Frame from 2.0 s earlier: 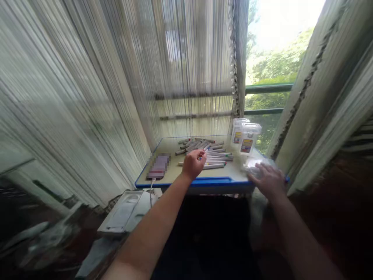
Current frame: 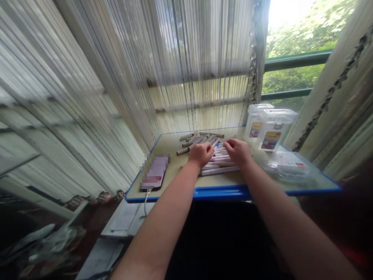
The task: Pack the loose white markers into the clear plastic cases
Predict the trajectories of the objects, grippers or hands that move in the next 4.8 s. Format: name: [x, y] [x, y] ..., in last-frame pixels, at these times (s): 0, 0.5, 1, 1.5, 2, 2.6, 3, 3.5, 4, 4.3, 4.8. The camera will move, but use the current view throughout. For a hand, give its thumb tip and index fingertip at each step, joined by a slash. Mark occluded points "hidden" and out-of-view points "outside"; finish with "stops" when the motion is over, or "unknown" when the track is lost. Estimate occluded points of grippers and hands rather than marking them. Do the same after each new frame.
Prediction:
left hand: [211, 147]/[209, 152] [211, 147]/[209, 152] [209, 143]/[207, 150] [225, 142]/[221, 132] [266, 159]/[261, 145] [266, 169]/[265, 160] [265, 168]/[263, 163] [263, 163]/[261, 163] [265, 169]/[265, 160] [264, 168]/[265, 161] [268, 172]/[266, 160]
right hand: [223, 143]/[222, 145] [222, 145]/[222, 141] [223, 142]/[220, 141] [263, 149]/[265, 134] [312, 152]/[310, 151] [302, 153]/[309, 150] [299, 159]/[302, 149] [303, 173]/[290, 158] [301, 171]/[292, 159] [297, 169]/[291, 158] [300, 170]/[291, 159]

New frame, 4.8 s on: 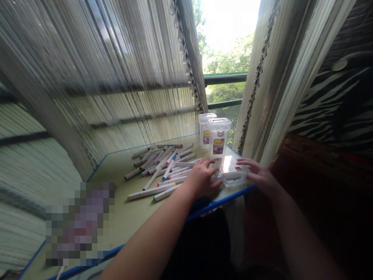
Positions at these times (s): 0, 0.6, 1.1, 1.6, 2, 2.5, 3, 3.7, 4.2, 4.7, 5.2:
clear hinged plastic case: [232, 170] [231, 175] [227, 175] [226, 171] [225, 171] [224, 172] [211, 164] [152, 168] [143, 159] [157, 163] [173, 185]
white marker with purple band: hidden hidden [226, 184] [224, 184] [224, 182] [223, 181] [236, 164] [169, 152] [162, 159] [174, 153] [164, 151]
left hand: [222, 182]/[220, 169] [226, 180]/[217, 164] [219, 168]/[214, 161] [217, 166]/[212, 159] [215, 165]/[210, 158] [218, 166]/[212, 158] [196, 151]/[193, 151] [117, 136]/[125, 145] [104, 147]/[114, 152] [124, 147]/[129, 155] [150, 153]/[152, 162]
right hand: [245, 175]/[238, 165] [253, 160]/[241, 161] [234, 179]/[235, 154] [231, 177]/[235, 177] [230, 176]/[234, 176] [230, 176]/[234, 176] [243, 163]/[247, 167] [181, 153]/[187, 151] [170, 151]/[174, 146] [188, 144]/[191, 142] [183, 149]/[186, 145]

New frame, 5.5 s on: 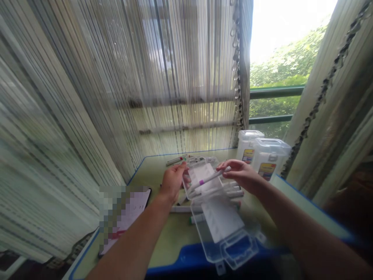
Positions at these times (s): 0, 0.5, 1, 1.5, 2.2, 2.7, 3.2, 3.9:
clear hinged plastic case: [213, 202] [213, 193] [211, 193] [210, 195] [212, 187] [216, 181] [214, 183] [213, 183]
white marker with purple band: [209, 179] [204, 179] [203, 179] [204, 185] [205, 175] [208, 169] [208, 172] [207, 173]
left hand: [188, 161]/[188, 169] [186, 162]/[188, 168] [182, 163]/[185, 168] [184, 161]/[185, 168] [178, 156]/[187, 167] [199, 171]/[198, 174] [203, 173]/[203, 176] [202, 173]/[201, 175]
right hand: [223, 177]/[223, 170] [214, 176]/[215, 173] [216, 177]/[214, 175] [217, 180]/[214, 178] [219, 171]/[218, 169] [220, 168]/[220, 164] [220, 169]/[219, 167] [218, 173]/[219, 170]

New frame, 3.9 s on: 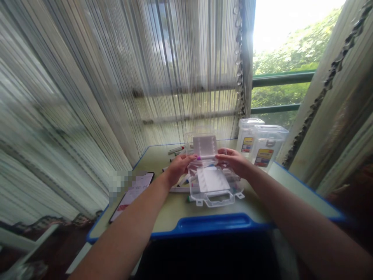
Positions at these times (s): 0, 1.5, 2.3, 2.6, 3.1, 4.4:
clear hinged plastic case: [210, 166] [202, 167] [204, 170] [206, 171] [206, 172] [181, 151]
white marker with purple band: [205, 157] [206, 146] [204, 152] [204, 152] [203, 153] [175, 138]
left hand: [199, 156]/[199, 160] [184, 145]/[189, 152] [190, 146]/[193, 155] [194, 150]/[193, 155] [194, 151]/[194, 156] [167, 143]/[170, 144]
right hand: [215, 157]/[216, 155] [218, 151]/[218, 152] [218, 154]/[219, 155] [218, 153]/[217, 153] [217, 152]/[217, 151] [206, 169]/[198, 167]

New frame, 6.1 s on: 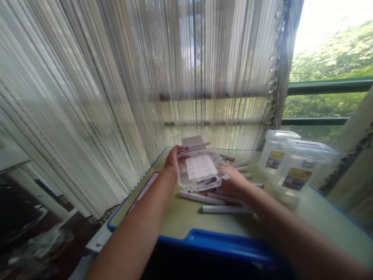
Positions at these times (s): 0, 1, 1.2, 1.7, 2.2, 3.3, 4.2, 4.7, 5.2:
clear hinged plastic case: [199, 160] [211, 171] [212, 169] [210, 168] [212, 170] [216, 172] [219, 174] stops
white marker with purple band: [195, 147] [210, 156] [210, 156] [207, 155] [210, 157] hidden hidden hidden hidden
white marker with dark tip: hidden hidden [229, 148] [227, 149] [222, 151] [221, 157] [221, 162] [219, 161] [216, 158]
left hand: [184, 149]/[187, 151] [198, 155]/[199, 156] [198, 155]/[199, 156] [194, 154]/[195, 155] [199, 155]/[199, 157] [204, 155]/[209, 159] unknown

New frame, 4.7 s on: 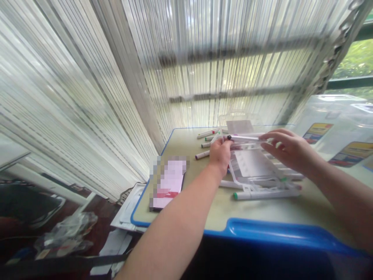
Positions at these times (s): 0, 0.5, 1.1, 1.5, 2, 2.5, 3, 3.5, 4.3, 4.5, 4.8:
clear hinged plastic case: [249, 154] [249, 151] [249, 148] [243, 147] stops
white marker with purple band: hidden hidden [248, 131] [243, 130] [241, 130] [242, 132] [241, 132] [241, 131] [239, 130] [241, 131] [242, 132]
white marker with dark tip: [244, 138] [240, 134] [244, 135] [240, 135] [239, 136] [237, 138] [240, 138] [237, 140] [288, 122] [283, 129] [257, 130]
right hand: [263, 145]/[259, 141] [265, 135]/[262, 125] [263, 135]/[261, 125] [264, 135]/[262, 135] [265, 139]/[257, 136] [259, 142]/[252, 137] [261, 139]/[258, 136] [255, 147]/[249, 142] [276, 133]/[272, 120] [277, 133]/[269, 128] [276, 135]/[267, 128]

